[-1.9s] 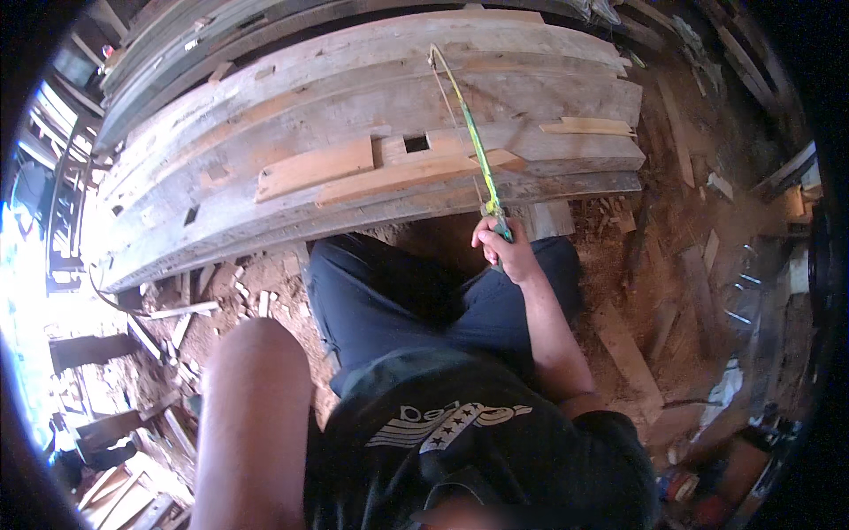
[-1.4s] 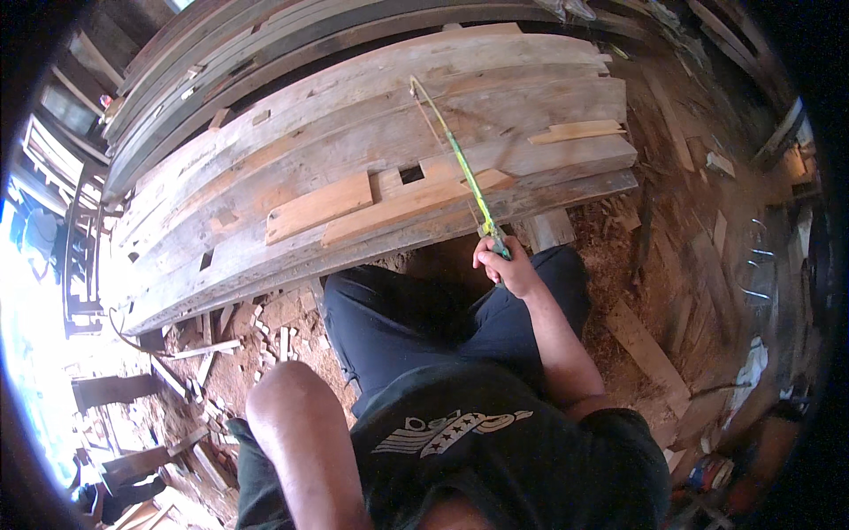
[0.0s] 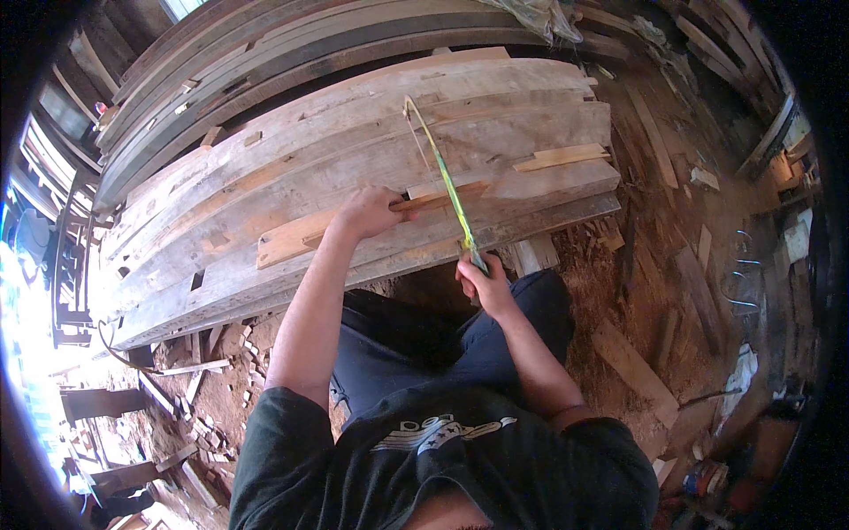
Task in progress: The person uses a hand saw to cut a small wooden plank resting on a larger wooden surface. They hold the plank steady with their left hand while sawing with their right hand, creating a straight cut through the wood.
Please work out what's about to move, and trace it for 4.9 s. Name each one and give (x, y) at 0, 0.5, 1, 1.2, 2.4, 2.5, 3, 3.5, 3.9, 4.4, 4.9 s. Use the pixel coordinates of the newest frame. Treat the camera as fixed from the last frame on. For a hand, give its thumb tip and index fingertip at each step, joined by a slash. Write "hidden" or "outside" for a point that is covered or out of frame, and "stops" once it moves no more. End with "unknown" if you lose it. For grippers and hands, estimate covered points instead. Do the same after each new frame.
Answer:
yellow-green hacksaw: (448, 184) (450, 183) (445, 172) (452, 201) (456, 205) (460, 215) (470, 227) (462, 212) (460, 204) (459, 202) (452, 201)
left hand: (418, 218)/(402, 209) (415, 216)/(399, 205) (415, 215)/(398, 208) (416, 212)/(399, 203) (405, 205)/(393, 199) (403, 210)/(390, 204) (412, 213)/(405, 196) (426, 206)/(419, 190) (423, 203)/(415, 189) stops
right hand: (460, 264)/(462, 274) (458, 270)/(458, 275) (449, 255)/(450, 263) (459, 290)/(463, 298) (475, 296)/(474, 296) (480, 307)/(479, 309) (490, 325)/(489, 332) (476, 306)/(478, 316) (479, 293)/(480, 304) (473, 292)/(475, 302) (469, 285)/(472, 294)

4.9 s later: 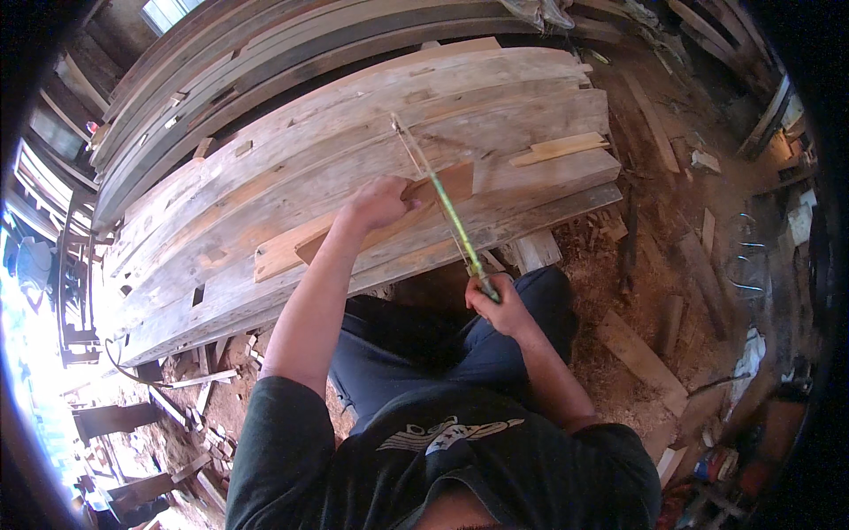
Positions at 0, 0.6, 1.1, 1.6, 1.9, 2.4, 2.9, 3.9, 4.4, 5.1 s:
yellow-green hacksaw: (446, 203) (458, 218) (465, 235) (464, 233) (459, 231) (462, 225) (465, 224) (461, 226) (459, 229) (458, 219)
right hand: (468, 289)/(471, 298) (479, 312)/(482, 320) (479, 343)/(486, 351) (482, 337)/(487, 344) (471, 342)/(476, 347) (476, 326)/(476, 325) (485, 322)/(489, 321) (480, 329)/(484, 330) (475, 333)/(476, 336) (479, 320)/(481, 325)

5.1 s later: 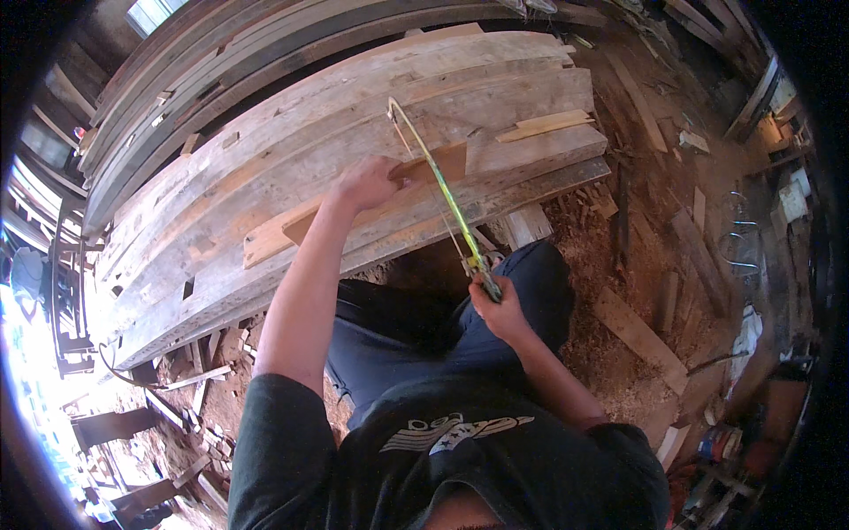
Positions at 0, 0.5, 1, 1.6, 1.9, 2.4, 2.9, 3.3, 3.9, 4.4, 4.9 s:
yellow-green hacksaw: (447, 193) (451, 202) (461, 213) (444, 195) (456, 216) (449, 209) (447, 202) (445, 197) (465, 224) (462, 221) (447, 203)
right hand: (473, 294)/(476, 299) (476, 301)/(478, 304) (485, 296)/(487, 303) (473, 292)/(477, 288) (485, 309)/(491, 311) (479, 303)/(487, 308) (478, 300)/(485, 296) (475, 293)/(482, 289) (493, 322)/(500, 316) (487, 318)/(496, 312) (475, 299)/(483, 293)

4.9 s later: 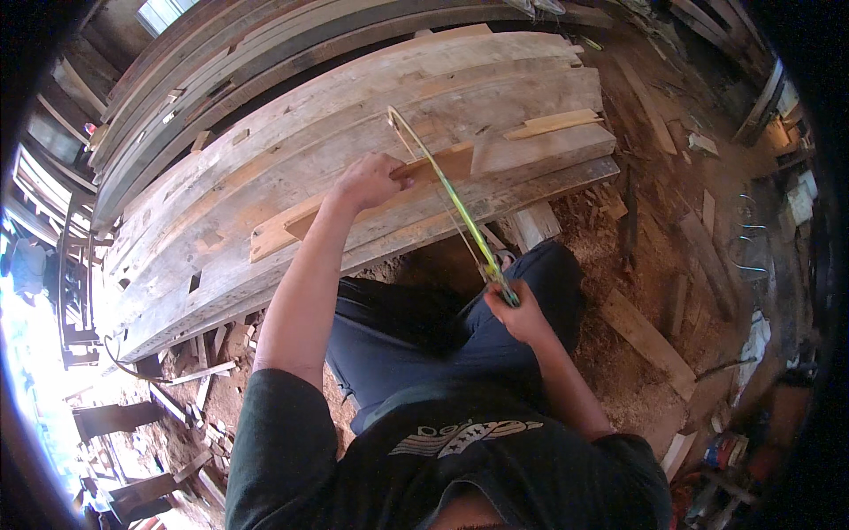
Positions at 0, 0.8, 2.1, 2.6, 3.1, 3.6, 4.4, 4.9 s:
yellow-green hacksaw: (455, 200) (459, 211) (468, 220) (469, 220) (472, 205) (461, 223) stops
right hand: (482, 297)/(490, 292) (486, 309)/(493, 306) (493, 327)/(498, 335) (495, 323)/(501, 330) (500, 304)/(502, 313) (487, 327)/(496, 332) (472, 327)/(482, 334) (479, 330)/(488, 338)

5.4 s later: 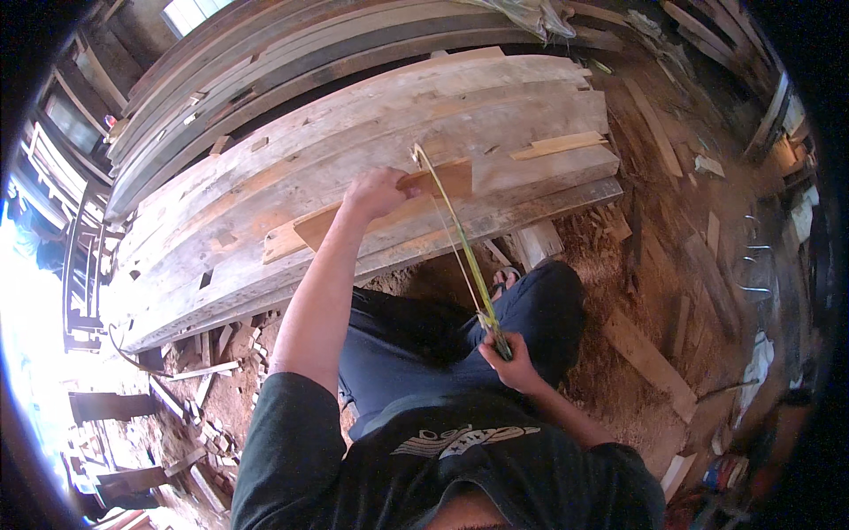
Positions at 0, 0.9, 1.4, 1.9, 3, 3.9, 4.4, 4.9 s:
yellow-green hacksaw: (466, 244) (467, 235) (456, 220) (456, 216) (457, 211) (485, 241) (460, 226) (447, 212)
right hand: (477, 339)/(484, 344) (479, 337)/(487, 336) (467, 326)/(476, 324) (462, 325)/(470, 325) (471, 313)/(478, 316) (514, 349)/(523, 354) (475, 326)/(486, 330) (464, 303)/(477, 310)

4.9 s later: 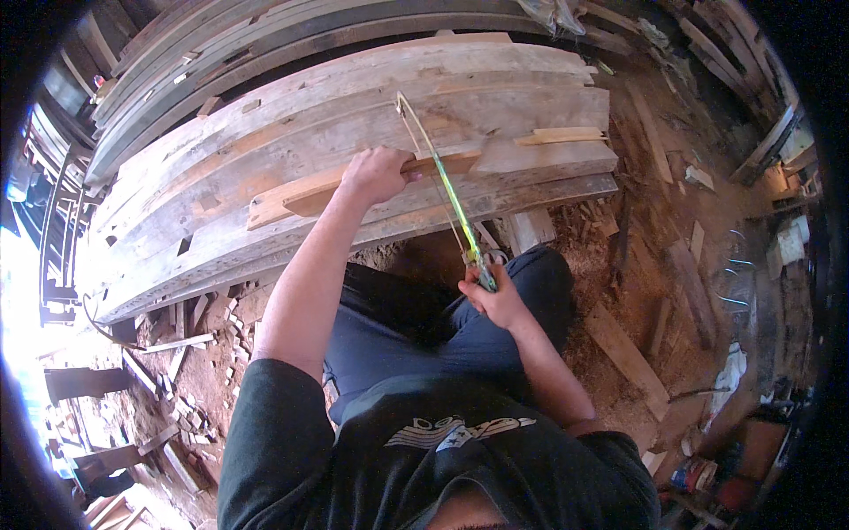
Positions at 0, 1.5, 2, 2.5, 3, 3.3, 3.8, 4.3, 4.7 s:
yellow-green hacksaw: (448, 188) (573, 143) (541, 216) (501, 208) (476, 179) (459, 185) (464, 188) (460, 188) (457, 161)
long orange-brown wooden plank: (382, 180) (388, 163) (380, 183) stops
left hand: (419, 178)/(407, 168) (412, 156)/(398, 128) (400, 183)/(398, 160) (392, 169)/(394, 156) (399, 160)/(394, 144) (398, 161)/(393, 150) (400, 160)/(394, 150) (400, 161)/(394, 150) (403, 169)/(399, 158)
right hand: (458, 283)/(471, 291) (516, 294)/(533, 308) (513, 326)/(524, 336) (494, 333)/(507, 338) (489, 307)/(506, 317) (475, 296)/(490, 310) (475, 302)/(490, 314) (475, 304)/(492, 314) (469, 262)/(483, 274)

